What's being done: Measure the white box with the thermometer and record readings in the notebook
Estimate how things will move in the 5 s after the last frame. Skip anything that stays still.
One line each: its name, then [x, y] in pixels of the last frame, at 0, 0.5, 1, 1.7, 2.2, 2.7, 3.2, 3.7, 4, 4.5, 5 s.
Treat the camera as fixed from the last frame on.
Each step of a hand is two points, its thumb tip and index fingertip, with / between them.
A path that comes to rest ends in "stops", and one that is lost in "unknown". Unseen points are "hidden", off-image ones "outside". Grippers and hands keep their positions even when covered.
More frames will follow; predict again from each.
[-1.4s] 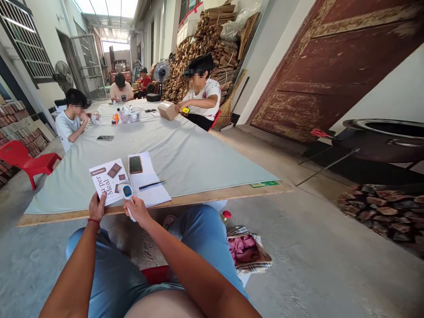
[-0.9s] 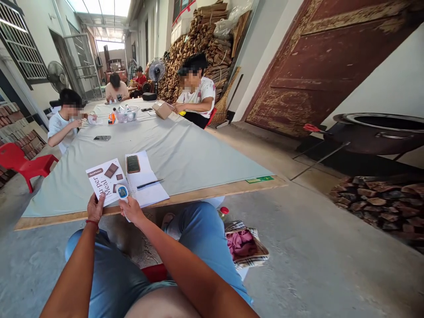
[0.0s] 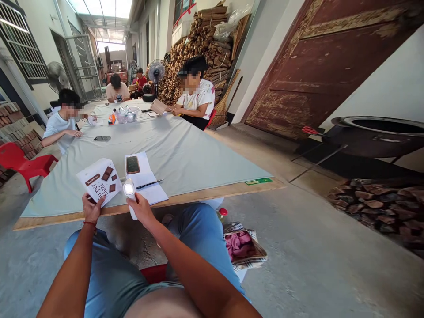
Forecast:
white and blue infrared thermometer: [131, 194] [167, 177] [178, 183] stops
black pen: [149, 184] [149, 184] [149, 184] [154, 197] [149, 200] stops
right hand: [127, 199]/[128, 200] [164, 183]/[166, 178] [166, 180]/[165, 176] [144, 197]/[142, 196] [141, 205]/[140, 205] stops

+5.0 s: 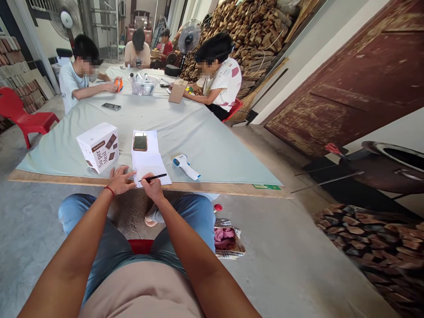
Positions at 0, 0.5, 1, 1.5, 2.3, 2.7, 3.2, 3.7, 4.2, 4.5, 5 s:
white Super Meal box: [98, 147] [98, 147] [98, 147] [96, 147] [110, 152] [110, 151] [108, 151] [97, 143] [100, 149] stops
white and blue infrared thermometer: [185, 167] [185, 167] [185, 167] [172, 158] [123, 174] [121, 174] [136, 168] [168, 156] [185, 167] stops
black pen: [154, 178] [158, 177] [150, 164] [150, 164] [150, 164] [150, 164] [150, 164] [150, 164] [150, 164] [147, 165] [154, 181]
left hand: [135, 185]/[136, 174] [135, 184]/[135, 174] [124, 176]/[122, 170] [97, 157]/[91, 155] [102, 161]/[102, 160] [104, 161]/[102, 160] [105, 164]/[98, 160] [103, 161]/[87, 155] [117, 171]/[117, 167] [131, 177]/[134, 172] [137, 181]/[138, 173]
right hand: [143, 180]/[142, 181] [147, 174]/[144, 174] [162, 162]/[160, 151] [167, 160]/[166, 163] [117, 175]/[116, 180] [115, 176]/[116, 177] [130, 173]/[129, 171] [162, 162]/[166, 156] [160, 159]/[157, 156] [152, 162]/[150, 164] [143, 178]/[143, 178]

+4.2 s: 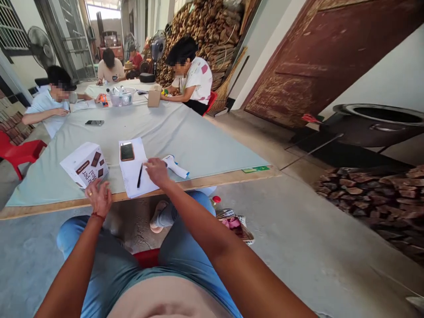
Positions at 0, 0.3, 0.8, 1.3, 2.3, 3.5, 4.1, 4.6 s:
black pen: [140, 176] [135, 177] [143, 193] [143, 191] [142, 190] [143, 189] stops
left hand: [109, 189]/[109, 185] [125, 192]/[127, 186] [132, 195]/[131, 186] [132, 199]/[131, 186] unknown
right hand: [149, 168]/[146, 165] [142, 172]/[141, 175] [135, 191]/[135, 190] [136, 193]/[137, 194] stops

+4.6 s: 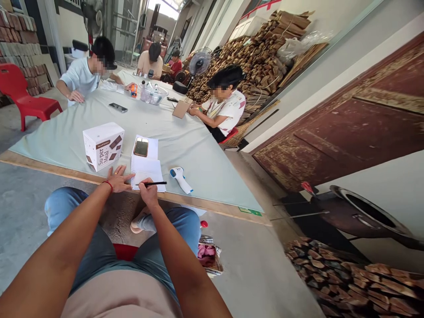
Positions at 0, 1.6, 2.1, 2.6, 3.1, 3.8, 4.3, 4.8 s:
white Super Meal box: [103, 146] [103, 146] [103, 146] [100, 140] [113, 149] [114, 149] [112, 149] [103, 139]
white and blue infrared thermometer: [180, 179] [180, 179] [180, 179] [179, 171] [134, 163] [130, 160] [127, 158] [157, 171]
black pen: [153, 183] [158, 169] stops
left hand: [132, 188]/[134, 175] [130, 186]/[131, 174] [128, 184]/[128, 169] [101, 156]/[84, 146] [106, 158]/[103, 157] [107, 159]/[105, 157] [106, 161]/[99, 156] [103, 158]/[86, 148]

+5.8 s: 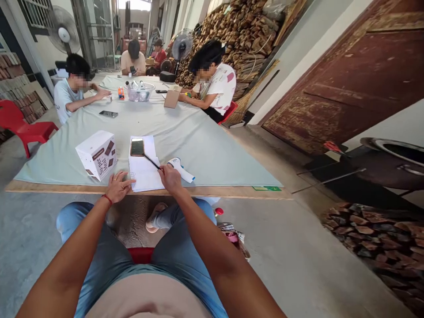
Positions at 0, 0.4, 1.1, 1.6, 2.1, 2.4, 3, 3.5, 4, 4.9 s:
black pen: [152, 162] [151, 184] [146, 184] [147, 184] stops
right hand: [158, 171]/[158, 171] [139, 184]/[139, 184] stops

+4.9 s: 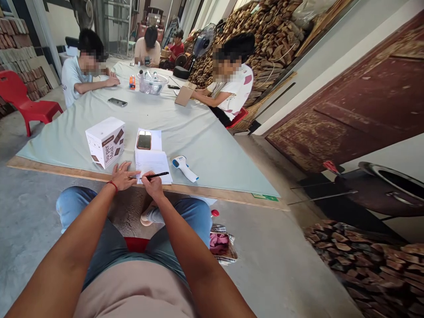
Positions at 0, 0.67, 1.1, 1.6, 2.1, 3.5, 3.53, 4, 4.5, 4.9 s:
white Super Meal box: [105, 141] [105, 141] [105, 141] [105, 141] [105, 141] [109, 143] [109, 143] [110, 143] [110, 143] [93, 137]
white and blue infrared thermometer: [184, 168] [184, 168] [184, 168] [184, 168] [184, 168] [134, 165] [133, 164] [128, 165] [129, 164] [161, 160]
black pen: [156, 175] [157, 174] [160, 174] [157, 175] [170, 165] [183, 156] stops
left hand: [136, 181]/[139, 174] [137, 180]/[138, 174] [136, 180]/[139, 174] [136, 180]/[138, 174] [135, 180]/[138, 174] [105, 154]/[103, 152] [105, 154]/[103, 152] [106, 154]/[104, 151] [108, 156]/[101, 152] [101, 151]/[85, 147]
right hand: [144, 177]/[143, 179] [144, 177]/[144, 179] [146, 177]/[145, 179] [145, 178]/[145, 179] [160, 165]/[156, 168] [123, 165]/[123, 173] [122, 166]/[121, 174] [118, 166]/[118, 170] [119, 166]/[119, 169] [151, 162]/[151, 158]

